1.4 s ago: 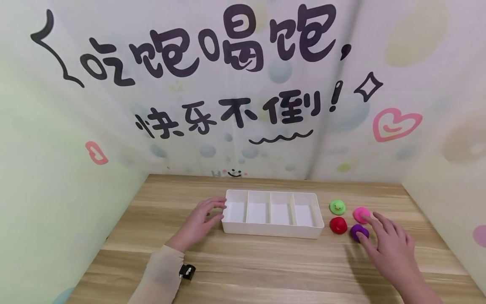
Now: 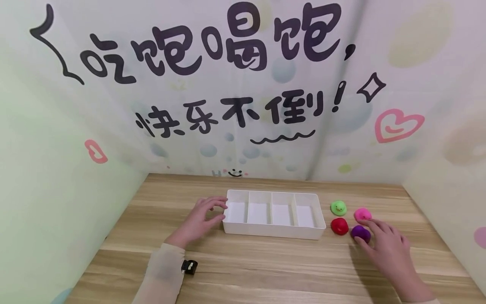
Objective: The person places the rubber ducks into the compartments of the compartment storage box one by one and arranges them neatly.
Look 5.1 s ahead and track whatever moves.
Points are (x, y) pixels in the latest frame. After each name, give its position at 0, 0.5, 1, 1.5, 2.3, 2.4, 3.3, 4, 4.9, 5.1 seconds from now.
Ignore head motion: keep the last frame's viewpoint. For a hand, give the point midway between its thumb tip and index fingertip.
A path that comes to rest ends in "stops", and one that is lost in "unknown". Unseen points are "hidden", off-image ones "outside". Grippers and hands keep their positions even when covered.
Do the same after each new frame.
purple rubber duck: (361, 234) (361, 233) (361, 235) (361, 235) (359, 234) (359, 234) (356, 227) (350, 220) (328, 211) (321, 209)
right hand: (356, 229) (357, 232) (359, 233) (360, 233) (357, 233) (357, 232) (353, 227) (345, 218) (323, 209) (317, 207)

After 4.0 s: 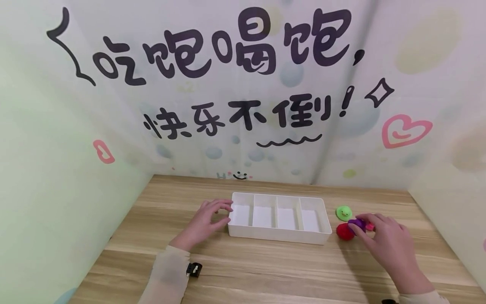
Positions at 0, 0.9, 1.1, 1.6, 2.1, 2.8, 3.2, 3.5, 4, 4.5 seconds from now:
purple rubber duck: (357, 225) (334, 216) (328, 214) (312, 213) (297, 212) (277, 209) (267, 209) (259, 208) (248, 207) (245, 208)
right hand: (352, 223) (330, 214) (323, 212) (307, 210) (293, 209) (272, 208) (262, 207) (254, 207) (243, 208) (240, 208)

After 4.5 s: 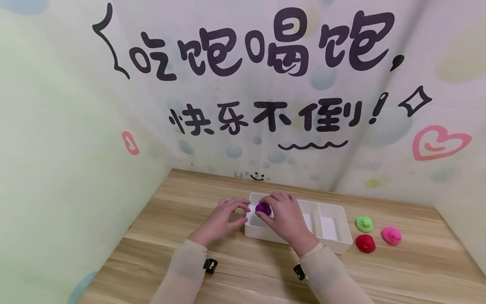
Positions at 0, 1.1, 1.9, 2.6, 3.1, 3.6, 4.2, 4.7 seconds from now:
right hand: (258, 209) (255, 216) (255, 216) (259, 211) (280, 211) (304, 216) (332, 220) (353, 224)

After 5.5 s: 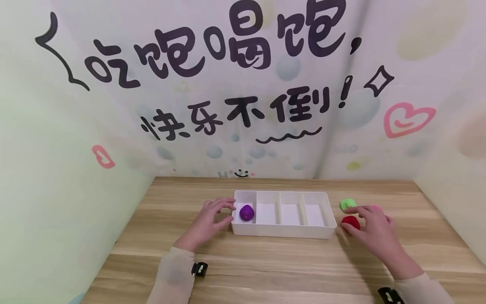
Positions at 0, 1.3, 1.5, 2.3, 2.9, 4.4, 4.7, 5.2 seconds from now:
red rubber duck: (350, 223) (345, 208) (339, 203) (314, 196) (291, 197) (268, 210) stops
right hand: (342, 219) (343, 209) (337, 205) (312, 197) (288, 198) (264, 213) stops

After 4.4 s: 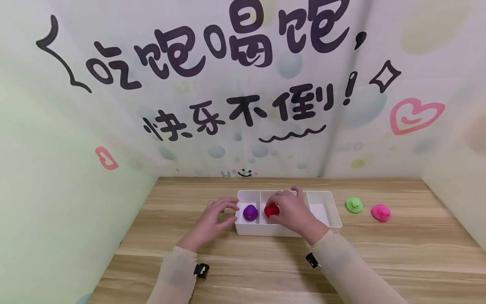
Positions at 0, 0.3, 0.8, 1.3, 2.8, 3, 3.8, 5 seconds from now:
pink rubber duck: (381, 212) (381, 212) (381, 212) (381, 212) (381, 212) (381, 212) (382, 212) (351, 194)
right hand: (267, 213) (270, 214) (270, 214) (274, 209) (371, 210) (376, 213) (380, 213) (348, 195)

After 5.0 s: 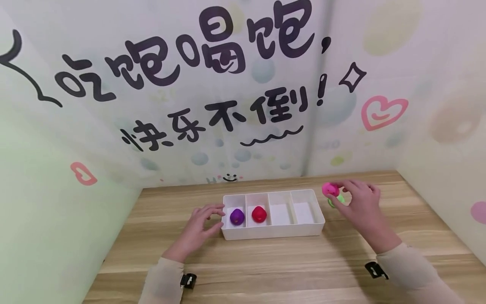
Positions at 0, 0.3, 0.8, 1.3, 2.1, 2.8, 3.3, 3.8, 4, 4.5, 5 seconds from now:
pink rubber duck: (330, 190) (316, 192) (296, 197) (282, 205) (280, 212) stops
right hand: (328, 192) (314, 193) (294, 198) (280, 206) (278, 215) (277, 214) (285, 205) (307, 199) (315, 196) (330, 198) (333, 200)

